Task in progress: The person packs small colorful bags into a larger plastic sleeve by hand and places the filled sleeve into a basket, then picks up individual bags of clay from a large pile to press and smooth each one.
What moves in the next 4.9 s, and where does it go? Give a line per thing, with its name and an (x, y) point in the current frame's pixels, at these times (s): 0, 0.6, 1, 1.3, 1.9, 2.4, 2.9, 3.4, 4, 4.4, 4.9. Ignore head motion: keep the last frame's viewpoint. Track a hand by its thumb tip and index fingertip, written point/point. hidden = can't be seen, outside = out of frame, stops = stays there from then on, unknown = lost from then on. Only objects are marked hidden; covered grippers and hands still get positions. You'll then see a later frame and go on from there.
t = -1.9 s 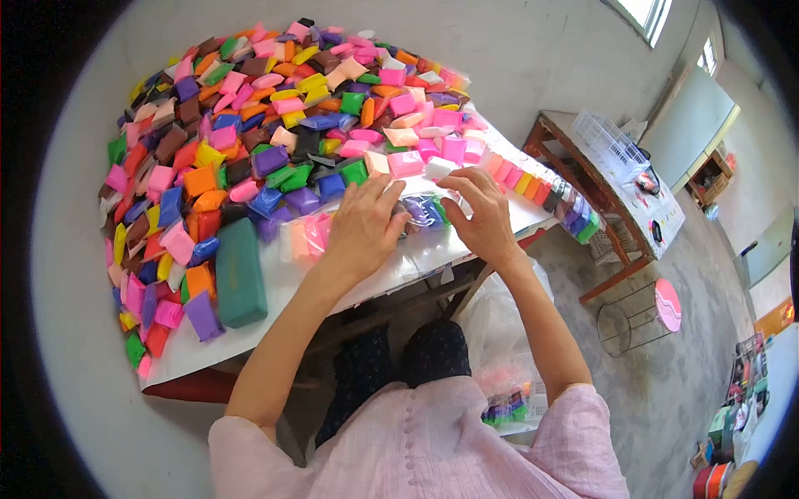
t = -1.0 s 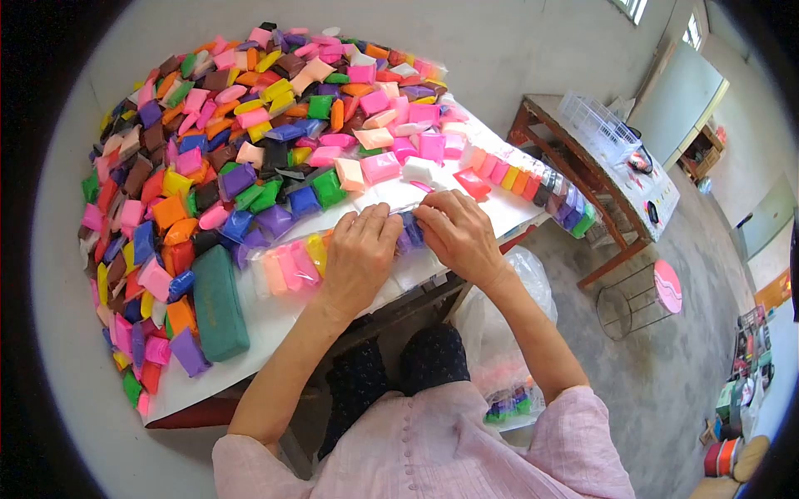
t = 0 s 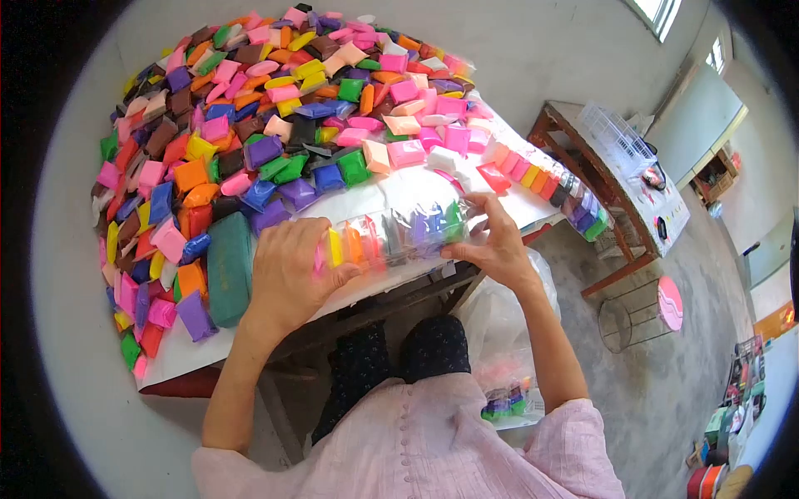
clear plastic sleeve of colorful clay bags: (372, 240) (378, 240) (366, 239) (349, 240) (352, 248) (355, 243) (362, 242) (353, 245) (362, 237) (368, 236) (374, 231)
left hand: (356, 271)/(324, 226) (353, 271)/(329, 225) (311, 283)/(287, 215) (302, 279)/(278, 213) (290, 287)/(279, 216) (292, 281)/(288, 219) (301, 283)/(290, 217) (292, 281)/(283, 201) (292, 271)/(275, 210) (291, 284)/(259, 222) (345, 248)/(335, 198)
right hand: (445, 251)/(463, 195) (446, 246)/(454, 211) (449, 250)/(465, 189) (363, 258)/(354, 176) (393, 259)/(375, 188) (417, 239)/(411, 196) (322, 268)/(319, 200) (314, 272)/(311, 200) (440, 233)/(449, 183) (450, 236)/(456, 176) (483, 205)/(477, 170)

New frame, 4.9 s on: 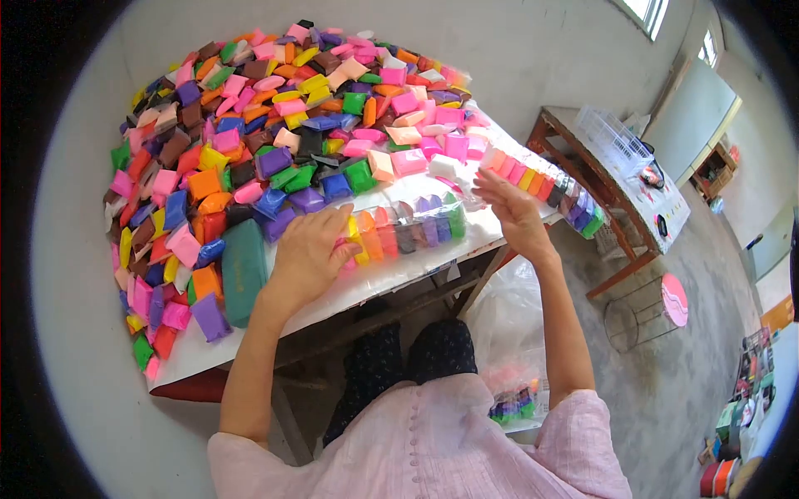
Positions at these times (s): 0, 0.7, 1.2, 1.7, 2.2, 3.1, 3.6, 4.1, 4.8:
clear plastic sleeve of colorful clay bags: (381, 233) (379, 230) (377, 236) (382, 236) (378, 235) (365, 237) (372, 227) (368, 228) (367, 236)
left hand: (354, 250)/(344, 203) (349, 260)/(342, 200) (332, 263)/(331, 203) (330, 268)/(330, 205) (325, 271)/(326, 205) (321, 273)/(332, 204) (324, 272)/(324, 206) (314, 273)/(327, 214) (300, 278)/(323, 219)
right hand: (482, 206)/(475, 174) (379, 255)/(383, 174) (409, 247)/(409, 190) (480, 227)/(477, 208) (513, 214)/(508, 206) (420, 248)/(418, 211) (372, 262)/(364, 201) (328, 267)/(345, 223) (453, 246)/(439, 193)

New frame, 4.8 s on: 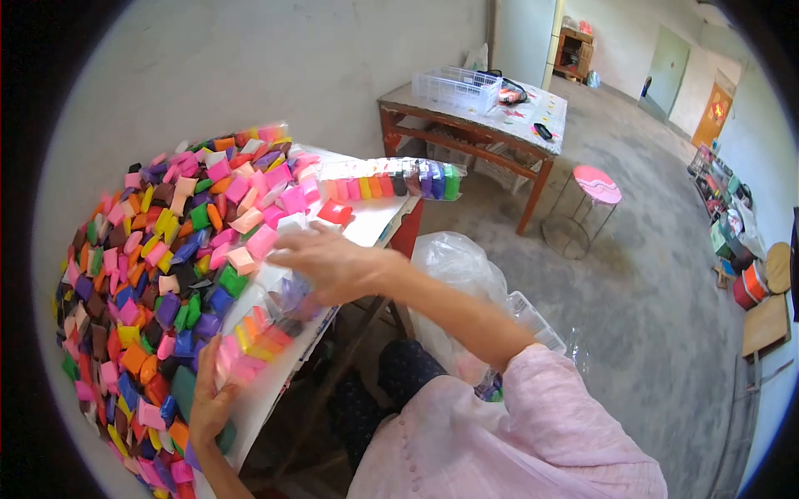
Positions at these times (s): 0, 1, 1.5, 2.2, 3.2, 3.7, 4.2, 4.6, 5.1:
clear plastic sleeve of colorful clay bags: (267, 324) (556, 370) (542, 332) (525, 341) stops
left hand: (232, 393)/(218, 338) (357, 417)/(354, 399) (352, 430)/(344, 422) (407, 426)/(403, 428) outside (372, 482)/(374, 478) (401, 460)/(402, 465) (348, 461)/(360, 470) (316, 475)/(340, 479)
right hand: (313, 301)/(275, 266) (568, 376)/(572, 369) (549, 341)/(557, 331) (484, 368)/(483, 360) (455, 496)/(439, 498) (454, 483)/(436, 484) (463, 472)/(441, 474) (455, 479)/(432, 481) (439, 480)/(415, 483)

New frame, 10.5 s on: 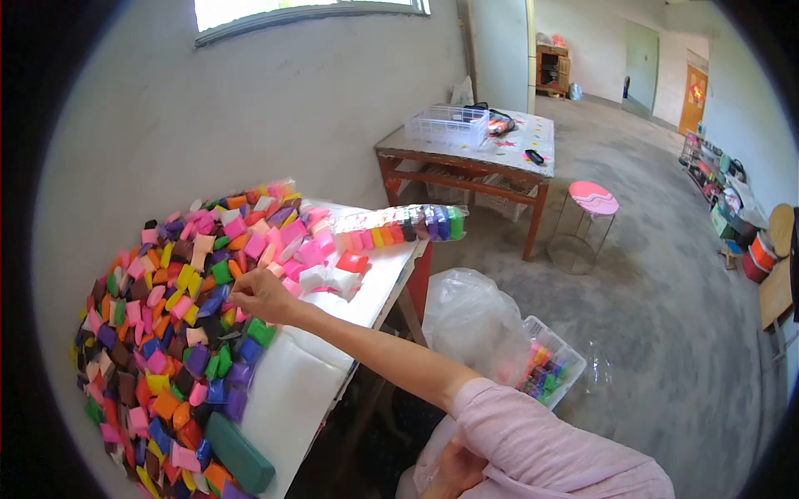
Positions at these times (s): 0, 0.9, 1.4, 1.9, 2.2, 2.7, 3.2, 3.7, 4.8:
small white clay bag: (312, 277) (312, 277) (312, 277) (312, 277) (312, 277) (309, 278) (297, 364) (288, 356) (285, 357)

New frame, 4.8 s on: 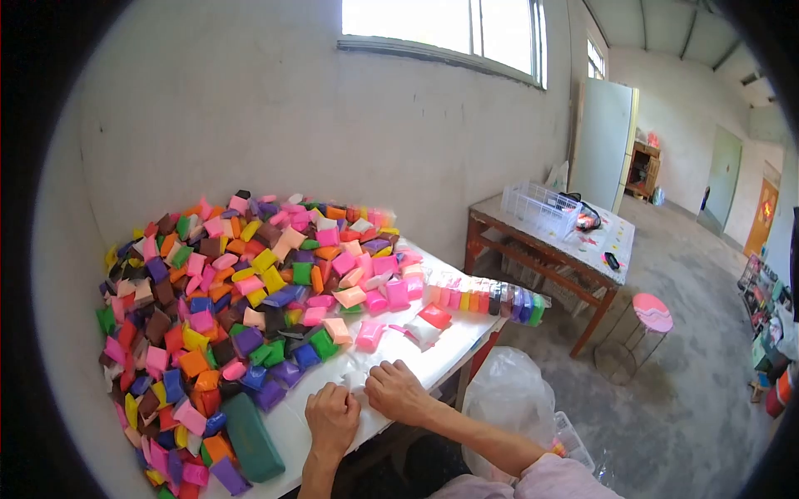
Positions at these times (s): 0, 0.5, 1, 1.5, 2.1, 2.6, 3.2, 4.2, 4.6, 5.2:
small white clay bag: (355, 380) (355, 380) (355, 380) (355, 380) (356, 383) (329, 405) (321, 422) (284, 415) (261, 418) (267, 418)
left hand: (351, 398)/(346, 402) (356, 400)/(352, 400) (355, 400)/(351, 404) (352, 399)/(350, 402) (353, 407)/(343, 397) (334, 417)/(316, 388) (322, 414)/(323, 411) (270, 455)/(238, 436) (277, 456)/(251, 438) (274, 455)/(245, 435)
right hand: (372, 394)/(375, 391) (369, 394)/(376, 390) (372, 394)/(378, 392) (381, 385)/(386, 383) (364, 384)/(357, 384) (340, 415)/(338, 397) (332, 432)/(315, 409) (295, 432)/(278, 403) (275, 430)/(255, 404) (287, 438)/(268, 403)

